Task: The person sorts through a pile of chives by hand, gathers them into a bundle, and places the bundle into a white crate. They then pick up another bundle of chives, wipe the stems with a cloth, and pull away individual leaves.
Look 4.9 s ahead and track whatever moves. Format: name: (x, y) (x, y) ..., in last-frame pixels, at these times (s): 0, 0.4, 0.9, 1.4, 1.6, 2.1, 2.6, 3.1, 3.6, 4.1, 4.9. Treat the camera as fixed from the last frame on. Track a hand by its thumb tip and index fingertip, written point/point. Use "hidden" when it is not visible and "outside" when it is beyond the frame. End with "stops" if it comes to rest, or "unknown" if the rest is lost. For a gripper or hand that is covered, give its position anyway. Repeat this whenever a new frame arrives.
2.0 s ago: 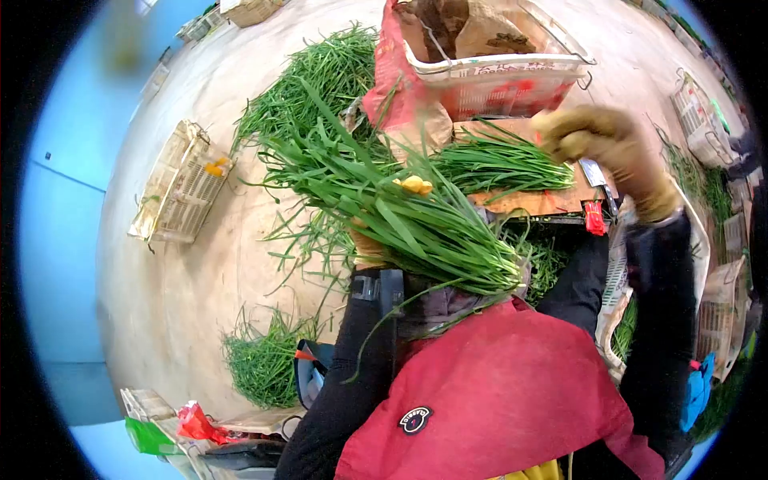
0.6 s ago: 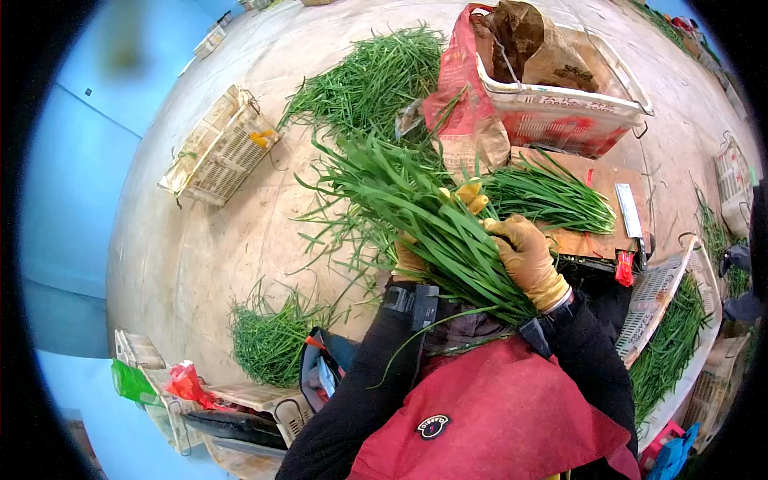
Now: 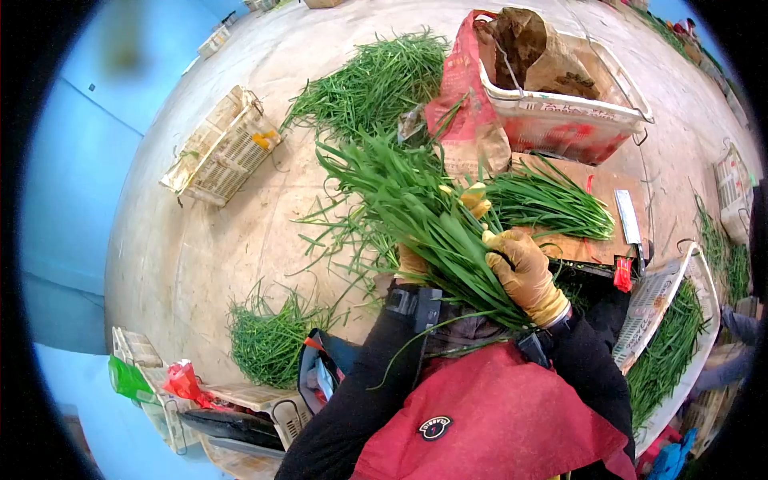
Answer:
bundle of green chives: (434, 230) (452, 234) (455, 207) (512, 217) (512, 233) (523, 237) (605, 273) (604, 287) (577, 278) (555, 268) (581, 277)
left hand: (405, 219)/(438, 203) (409, 231)/(437, 220) (472, 215)/(474, 203) (536, 265)/(539, 225) (529, 285)/(526, 240) (594, 323)/(600, 264) (266, 224)/(353, 197) (301, 302)/(318, 300) (283, 289)/(297, 285) (227, 318)/(233, 311) (285, 311)/(288, 297)
right hand: (491, 258)/(491, 239) (509, 246)/(508, 236) (473, 300)/(490, 210) (488, 255)/(491, 210) (493, 258)/(501, 218) (490, 278)/(502, 231) (582, 281)/(591, 242) (589, 280)/(593, 256) (574, 267)/(580, 236) (566, 256)/(571, 223) (579, 272)/(586, 232)

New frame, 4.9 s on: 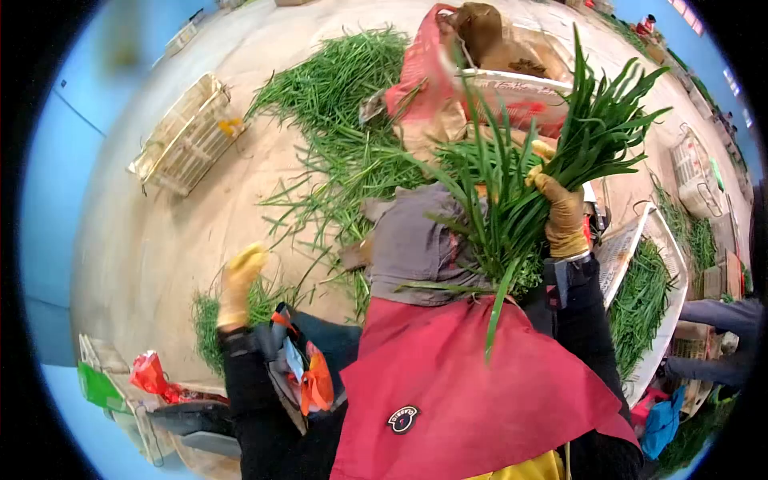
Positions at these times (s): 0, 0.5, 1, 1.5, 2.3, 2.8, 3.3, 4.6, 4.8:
bundle of green chives: (540, 186) (562, 195) (544, 154) (535, 151) (538, 181) (408, 206) (391, 192) (405, 207) (416, 206)
left hand: (257, 257)/(259, 246) (533, 228)/(536, 198) (506, 182)/(510, 151) (566, 165)/(563, 144) (549, 86)/(553, 84) (344, 167)/(357, 171) (345, 149)/(357, 151) (327, 177)/(338, 176) (336, 180)/(345, 175)
right hand: (538, 179)/(538, 149) (539, 217)/(540, 176) (546, 193)/(552, 158) (523, 208)/(531, 174) (557, 270)/(519, 220) (555, 252)/(552, 253) (489, 232)/(474, 193) (529, 236)/(526, 240) (504, 224)/(498, 230)

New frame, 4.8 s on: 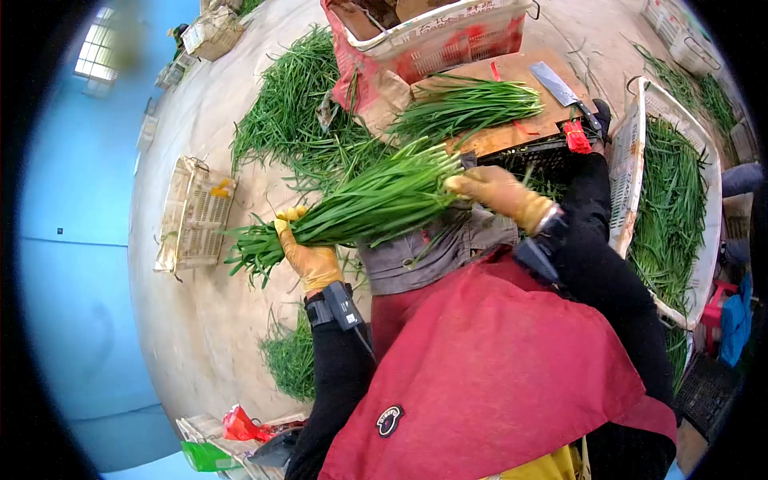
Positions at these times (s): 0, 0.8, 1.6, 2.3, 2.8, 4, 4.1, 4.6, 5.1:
left hand: (276, 223)/(282, 214) (274, 241)/(280, 230) (273, 241)/(281, 232) (277, 240)/(284, 231) (278, 241)/(286, 232) (294, 253)/(294, 242) (294, 260)/(293, 248) (300, 265)/(300, 254) (295, 245)/(301, 232)
right hand: (448, 186)/(456, 190) (444, 209)/(461, 209) (446, 217)/(439, 209) (421, 186)/(423, 176) (499, 168)/(505, 165) (431, 192)/(454, 187) (426, 196)/(446, 188) (451, 177)/(456, 175) (454, 164)/(438, 162)

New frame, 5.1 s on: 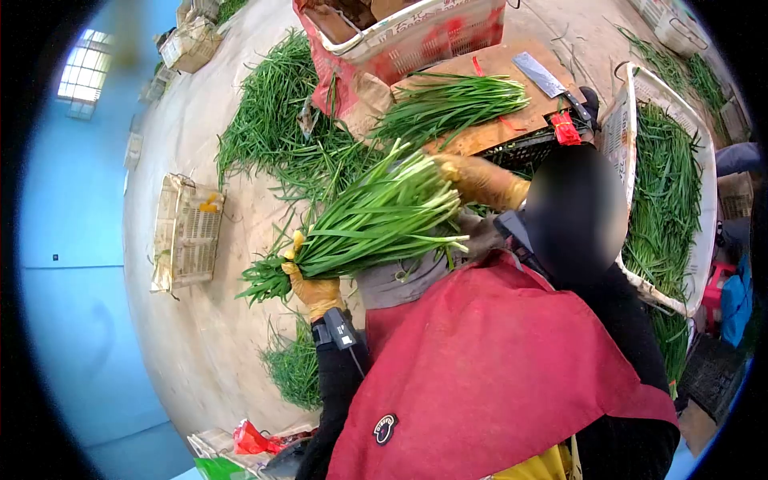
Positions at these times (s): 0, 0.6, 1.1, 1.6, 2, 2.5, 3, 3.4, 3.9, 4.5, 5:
bundle of green chives: (360, 226) (367, 222) (368, 224) (363, 225) (357, 224) (363, 226) (363, 223) (367, 220) (369, 224) (357, 207) (361, 215)
left hand: (283, 266)/(288, 252) (277, 259)/(289, 226) (288, 250)/(296, 235) (282, 260)/(289, 243) (301, 258)/(301, 245) (294, 259)/(297, 250) (296, 258)/(297, 248) (287, 257)/(293, 248) (288, 235)/(299, 222) (290, 240)/(303, 225) (284, 242)/(300, 224)
right hand: (439, 171)/(422, 169) (428, 188)/(419, 172) (497, 168)/(494, 172) (505, 152)/(489, 150) (418, 192)/(442, 194) (501, 177)/(508, 178) (445, 186)/(447, 184) (485, 180)/(477, 183) (441, 196)/(426, 192) (461, 190)/(450, 175) (455, 193)/(442, 188)

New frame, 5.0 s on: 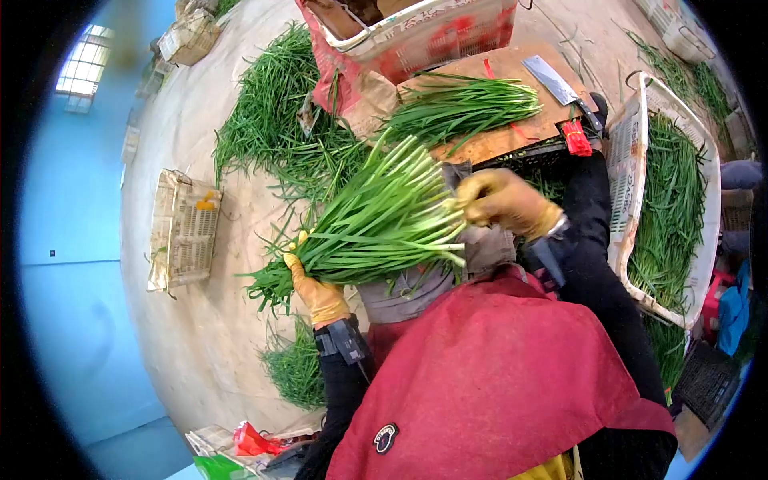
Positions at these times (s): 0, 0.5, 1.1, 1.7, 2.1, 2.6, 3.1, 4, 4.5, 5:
bundle of green chives: (366, 226) (371, 224) (374, 227) (371, 228) (368, 227) (366, 222) (418, 253) (407, 251) (415, 248) (443, 258)
left hand: (286, 255)/(302, 235) (287, 255)/(303, 236) (290, 254)/(306, 236) (286, 257)/(298, 239) (278, 262)/(286, 245) (273, 245)/(284, 226) (394, 342)/(402, 327) (387, 213)/(377, 183) (420, 224)/(405, 180) (452, 273)/(466, 236)
right hand: (471, 215)/(457, 208) (430, 193)/(423, 189) (512, 204)/(510, 187) (498, 215)/(494, 221) (462, 200)/(454, 211) (495, 222)/(490, 254) (522, 177)/(460, 176) (450, 181)/(430, 166) (454, 171)/(419, 162) (488, 179)/(449, 165)

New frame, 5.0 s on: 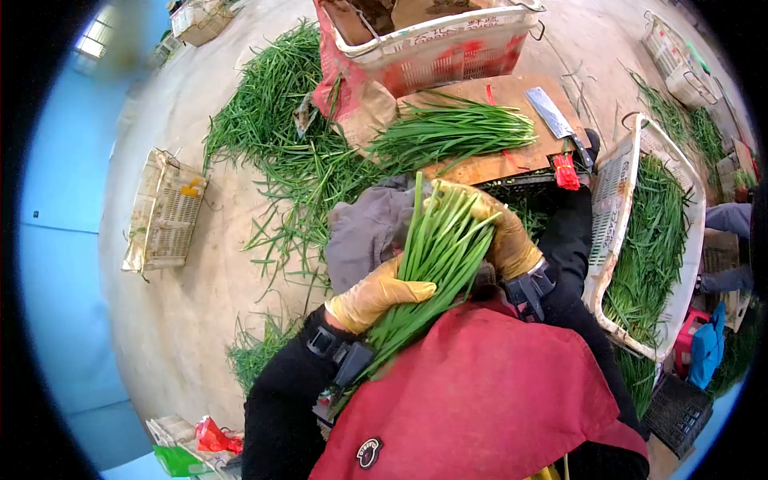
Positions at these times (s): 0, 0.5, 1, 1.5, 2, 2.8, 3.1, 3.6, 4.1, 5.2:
bundle of green chives: (426, 276) (427, 282) (434, 273) (439, 273) (446, 266) (450, 266) (437, 270) (433, 262) (426, 266) (442, 271)
left hand: (434, 292)/(450, 257) (427, 265)/(447, 247) (418, 255)/(441, 251) (425, 262)/(444, 256) (431, 265)/(448, 255) (432, 271)/(447, 260) (421, 264)/(440, 253) (438, 265)/(441, 239) (405, 251)/(425, 250) (439, 283)/(448, 257)
right hand: (480, 204)/(442, 186) (458, 231)/(449, 221) (510, 190)/(503, 148) (439, 221)/(418, 198) (453, 194)/(444, 182) (468, 184)/(464, 190) (555, 202)/(553, 197) (485, 239)/(464, 232) (472, 265)/(451, 220) (469, 230)/(471, 228)

